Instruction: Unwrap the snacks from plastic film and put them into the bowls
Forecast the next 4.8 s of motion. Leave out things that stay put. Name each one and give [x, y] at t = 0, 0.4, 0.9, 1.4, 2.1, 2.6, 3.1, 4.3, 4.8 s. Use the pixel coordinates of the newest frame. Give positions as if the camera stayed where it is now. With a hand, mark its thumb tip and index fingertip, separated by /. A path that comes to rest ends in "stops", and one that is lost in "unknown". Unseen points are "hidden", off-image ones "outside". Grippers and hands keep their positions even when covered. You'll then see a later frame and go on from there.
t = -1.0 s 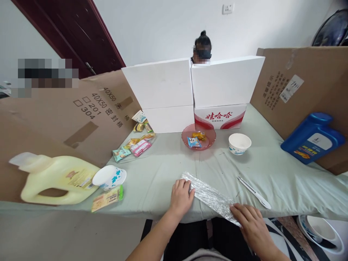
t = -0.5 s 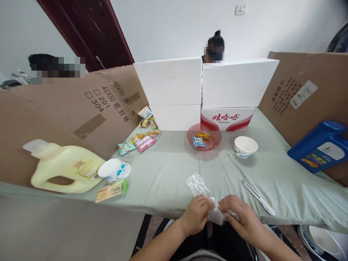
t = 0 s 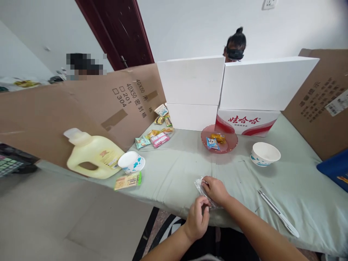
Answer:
clear plastic film: [204, 193] [203, 192] [212, 196] [211, 194] [210, 187] [204, 190] [203, 189] hidden hidden
left hand: [206, 207]/[208, 200] [205, 199]/[207, 199] [206, 191]/[210, 187] [211, 201]/[214, 186] [203, 196]/[213, 181] [201, 191]/[205, 186] [202, 191]/[204, 185] [198, 186]/[200, 188] [186, 165]/[187, 160]
right hand: [204, 182]/[202, 183] [203, 184]/[202, 174] [216, 197]/[214, 184] [221, 226]/[209, 213] [213, 196]/[207, 195] [207, 183]/[206, 184] [205, 192]/[204, 178] [254, 151]/[256, 150] [262, 181]/[259, 178]

